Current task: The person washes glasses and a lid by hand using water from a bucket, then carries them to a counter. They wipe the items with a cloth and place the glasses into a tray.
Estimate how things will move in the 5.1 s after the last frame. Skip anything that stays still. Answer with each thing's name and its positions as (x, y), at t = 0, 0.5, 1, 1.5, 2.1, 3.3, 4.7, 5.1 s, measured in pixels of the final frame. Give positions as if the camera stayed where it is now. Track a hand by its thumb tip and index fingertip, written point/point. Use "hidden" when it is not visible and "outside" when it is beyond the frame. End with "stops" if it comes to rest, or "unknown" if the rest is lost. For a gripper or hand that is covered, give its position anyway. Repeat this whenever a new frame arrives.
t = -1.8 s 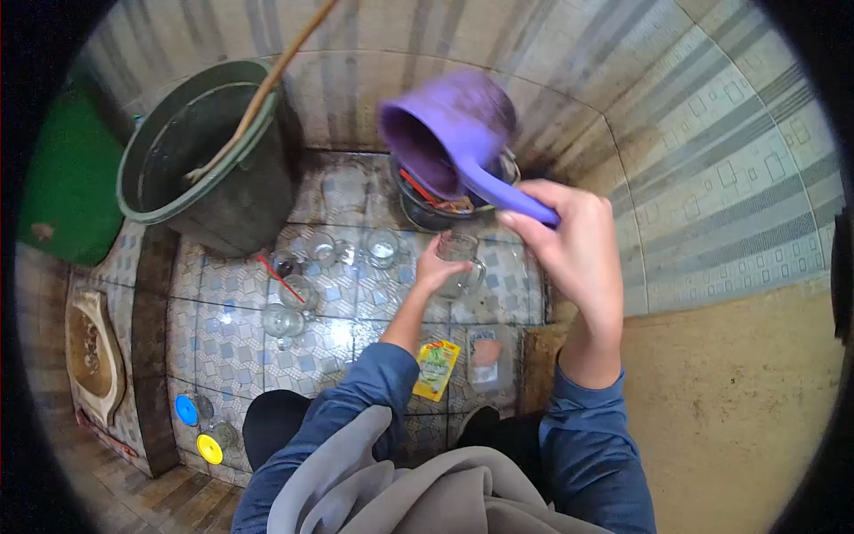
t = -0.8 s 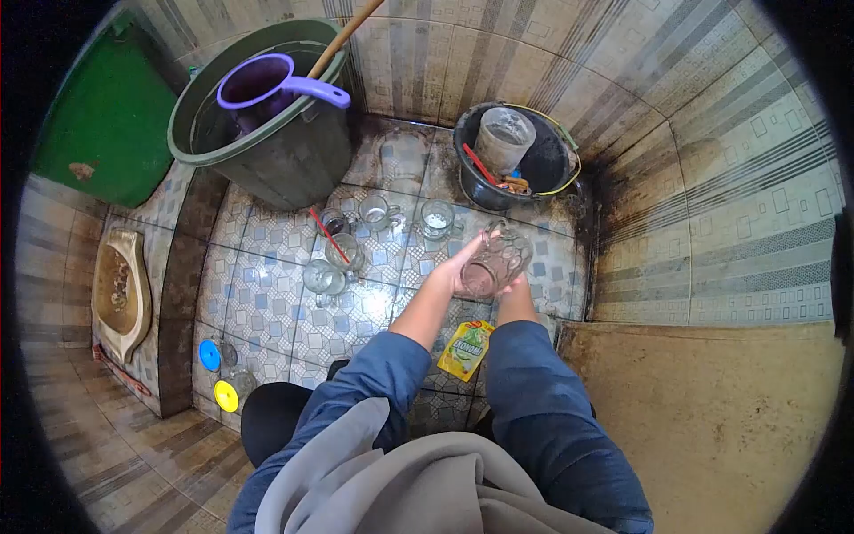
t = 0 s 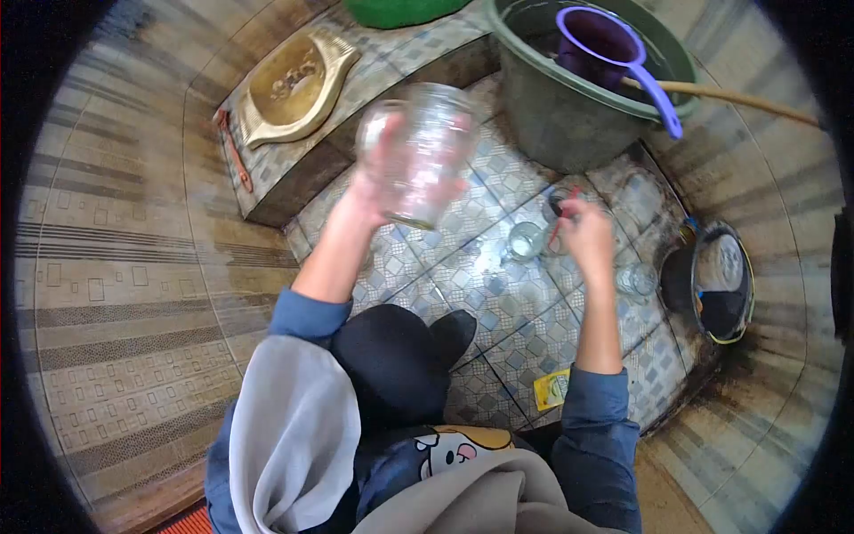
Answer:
large dimpled glass mug: (424, 156) (292, 187) (328, 170) (492, 90) hidden hidden hidden hidden
clear glass mug: (357, 253) (351, 247) (384, 247) (589, 75) hidden hidden hidden hidden
yellow plastic lid: (337, 255) (331, 249) (373, 239) (566, 6) hidden hidden hidden hidden
left hand: (388, 112)/(460, 127) (264, 183)/(302, 171) (300, 160)/(343, 152) (458, 60)/(506, 88) unknown
right hand: (567, 222)/(569, 204) (368, 246)/(362, 237) (398, 266)/(399, 271) (572, 176)/(578, 185) unknown

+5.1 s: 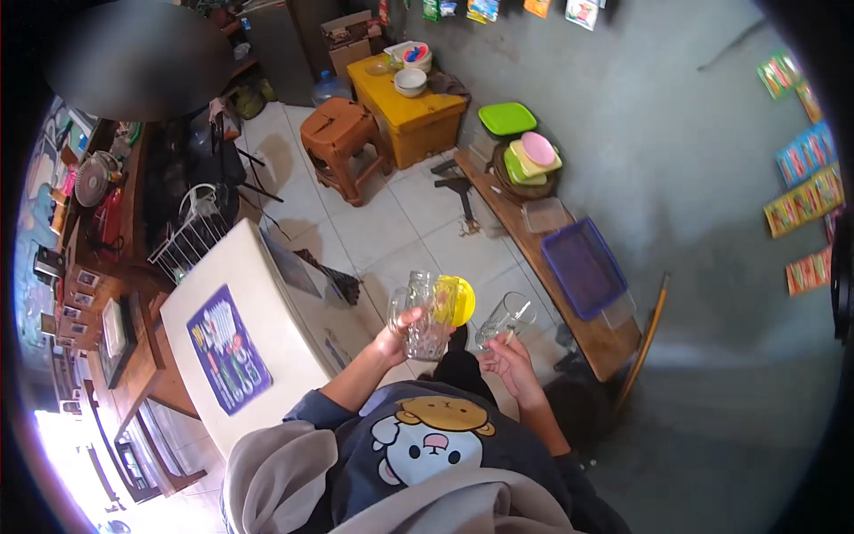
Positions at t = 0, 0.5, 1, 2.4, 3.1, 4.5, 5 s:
large dimpled glass mug: (427, 316) (372, 175) (278, 111) (188, 109) (184, 108) (190, 49) (194, 39)
clear glass mug: (506, 320) (416, 137) (288, 87) (202, 83) (189, 96) (199, 42) (205, 33)
yellow plastic lid: (454, 300) (372, 153) (267, 108) (193, 110) (196, 100) (198, 49) (197, 41)
red and white striped cloth: hidden hidden (216, 112) (216, 112) (216, 112) (206, 47) (214, 36)
left hand: (416, 309)/(444, 303) (373, 167)/(369, 172) (268, 114)/(262, 116) (195, 103)/(204, 101) (191, 101)/(196, 101) (197, 45)/(201, 47) (200, 36)/(201, 39)
right hand: (496, 341)/(499, 341) (386, 167)/(390, 158) (279, 112)/(281, 111) (201, 85)/(207, 87) (187, 98)/(193, 96) (203, 43)/(202, 37) (205, 36)/(206, 34)

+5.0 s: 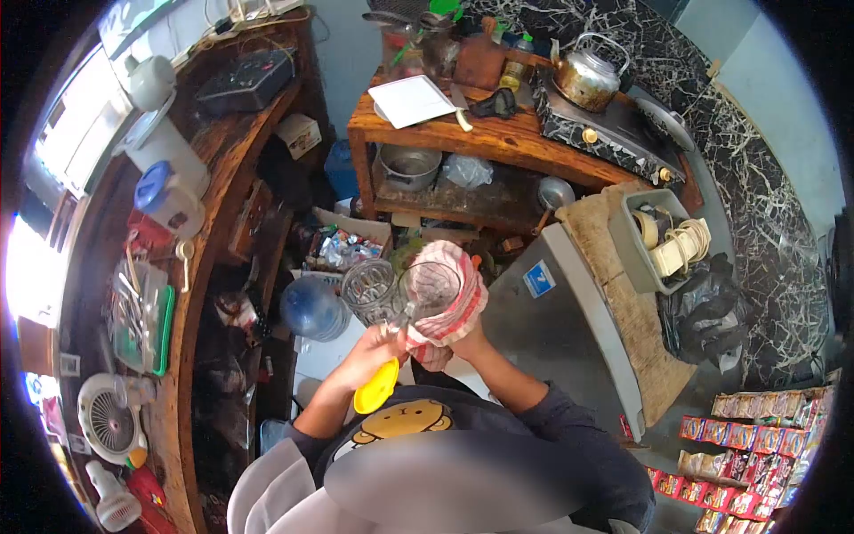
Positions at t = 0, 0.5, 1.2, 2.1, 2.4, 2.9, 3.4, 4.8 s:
large dimpled glass mug: (372, 292) (341, 230) (308, 196) (317, 201) (286, 188) (273, 180) (283, 186) (274, 175)
clear glass mug: (428, 291) (391, 265) (345, 219) (347, 250) (331, 215) (342, 204) (341, 217) (299, 179)
yellow plastic lid: (376, 386) (344, 302) (318, 279) (300, 277) (286, 257) (291, 250) (306, 261) (282, 229)
red and white striped cloth: (448, 296) (426, 298) (374, 210) (377, 216) (379, 164) (331, 177) (342, 193) (317, 184)
left hand: (402, 339)/(397, 353) (367, 264)/(362, 277) (339, 241)/(333, 249) (332, 237)/(323, 256) (312, 209)/(307, 235) (303, 195)/(306, 219) (310, 202)/(318, 216) (287, 192)/(291, 208)
right hand: (419, 322)/(428, 276) (410, 278)/(393, 266) (372, 216)/(362, 214) (362, 221)/(355, 224) (368, 175)/(365, 152) (371, 179)/(335, 184) (354, 183)/(357, 154) (302, 187)/(298, 172)

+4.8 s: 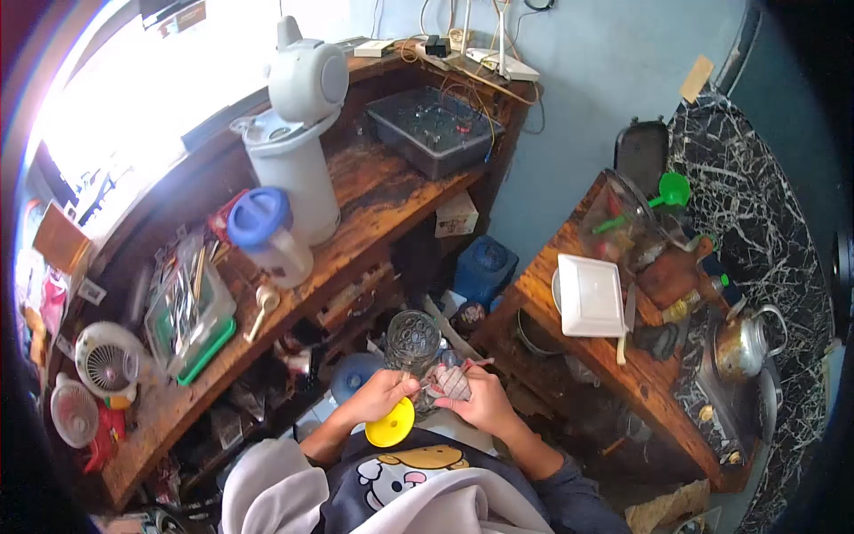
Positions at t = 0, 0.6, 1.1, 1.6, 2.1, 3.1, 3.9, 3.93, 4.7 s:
large dimpled glass mug: (412, 343) (373, 234) (388, 221) (381, 232) (376, 236) (458, 250) (462, 301) (460, 304) (453, 303)
clear glass mug: (439, 380) (423, 120) (407, 101) (412, 113) (416, 121) hidden hidden hidden hidden
yellow plastic lid: (390, 422) (361, 290) (375, 269) hidden hidden (389, 270) (434, 360) (433, 361) (429, 366)
red and white striped cloth: (454, 382) (447, 119) (406, 100) (411, 110) (416, 118) (468, 267) (507, 259) (503, 254) (462, 284)
left hand: (418, 384)/(411, 398) (378, 257)/(376, 273) (392, 247)/(385, 261) (388, 258)/(382, 270) (387, 259)/(384, 275) (434, 242)/(421, 269) (453, 318)/(438, 321) (452, 320)/(437, 322) (442, 322)/(426, 323)
right hand: (438, 402)/(442, 375) (431, 120)/(445, 118) (394, 107)/(405, 103) (395, 113)/(402, 108) (403, 120)/(402, 122) (486, 253)/(447, 240) (510, 305)/(502, 273) (508, 300)/(499, 267) (483, 305)/(484, 273)

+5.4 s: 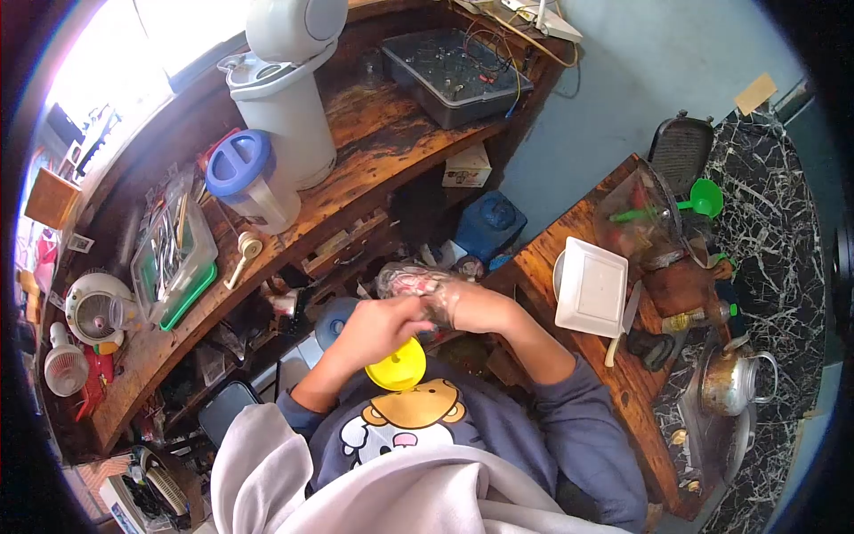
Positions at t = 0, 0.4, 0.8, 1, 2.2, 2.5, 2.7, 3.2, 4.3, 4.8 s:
large dimpled glass mug: (416, 291) (406, 299) (411, 307) (414, 305) (445, 312) (454, 321) (452, 298) (436, 276) (462, 78) (464, 79)
yellow plastic lid: (396, 363) (389, 366) (392, 367) (398, 367) (337, 336) (363, 348) (364, 357) (402, 354) (429, 99) (380, 125)
red and white striped cloth: (412, 283) (408, 291) (406, 302) (411, 297) (446, 243) (443, 273) (441, 217) (448, 264) (464, 81) (453, 88)
left hand: (428, 325)/(411, 318) (415, 328)/(400, 318) (416, 330)/(401, 322) (414, 328)/(403, 322) (387, 295)/(397, 313) (395, 291)/(400, 318) (388, 294)/(399, 316) (412, 301)/(410, 305) (412, 68)/(406, 57) (371, 99)/(382, 104)
right hand: (424, 308)/(404, 291) (407, 292)/(392, 290) (410, 307)/(393, 305) (417, 308)/(408, 307) (480, 254)/(451, 239) (460, 265)/(444, 276) (468, 228)/(424, 227) (454, 265)/(429, 257) (453, 82)/(451, 81) (461, 64)/(460, 71)

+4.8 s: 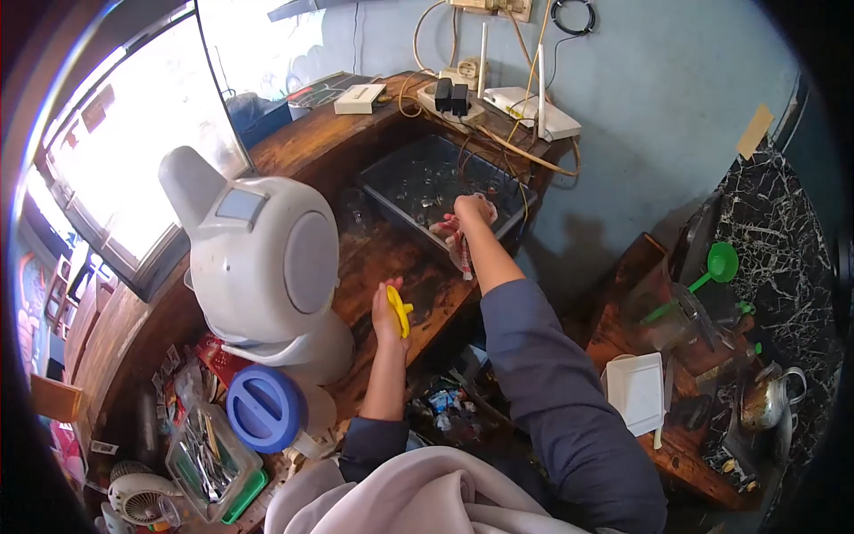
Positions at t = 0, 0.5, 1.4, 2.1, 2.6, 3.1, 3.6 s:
yellow plastic lid: (399, 311) (402, 332) (416, 350) (423, 385) (438, 365) (437, 445) outside
red and white striped cloth: (460, 232) (457, 223) (466, 278) (473, 270) (413, 369) (449, 419) outside
left hand: (380, 283)/(392, 281) (389, 302)/(400, 304) (407, 321)/(417, 322) (415, 367)/(422, 368) (393, 363)/(426, 348) (420, 429)/(427, 432) outside
right hand: (463, 202)/(462, 208) (452, 209)/(461, 219) (467, 248)/(474, 247) (464, 229)/(471, 236) (427, 392)/(433, 364) (463, 442)/(452, 421) outside

